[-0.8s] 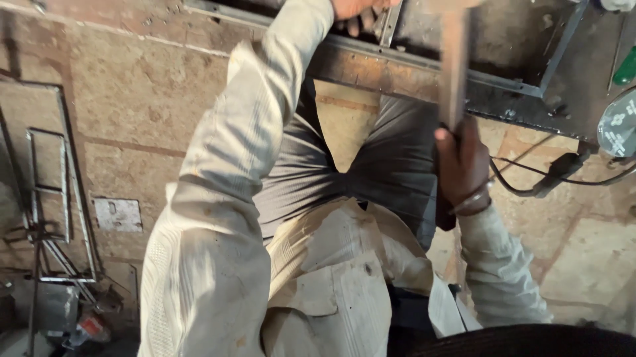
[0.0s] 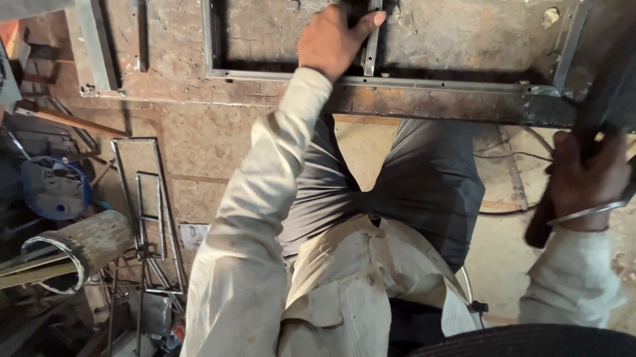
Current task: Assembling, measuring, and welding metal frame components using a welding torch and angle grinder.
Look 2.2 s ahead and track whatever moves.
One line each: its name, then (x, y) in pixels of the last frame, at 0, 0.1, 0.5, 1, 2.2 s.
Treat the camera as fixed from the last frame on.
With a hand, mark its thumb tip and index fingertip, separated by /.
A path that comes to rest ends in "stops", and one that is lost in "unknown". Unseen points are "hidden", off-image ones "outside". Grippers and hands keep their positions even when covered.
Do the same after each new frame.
hammer with long dark handle: (593, 114) (610, 115) (583, 103) (608, 95) (609, 104)
left hand: (386, 20)/(357, 22) (389, 20)/(348, 7) (397, 50)/outside (359, 97)/(342, 70) (570, 44)/outside
right hand: (562, 136)/(584, 134) (576, 135)/(595, 125) (552, 132)/(579, 120) (632, 80)/outside (558, 163)/(572, 167)

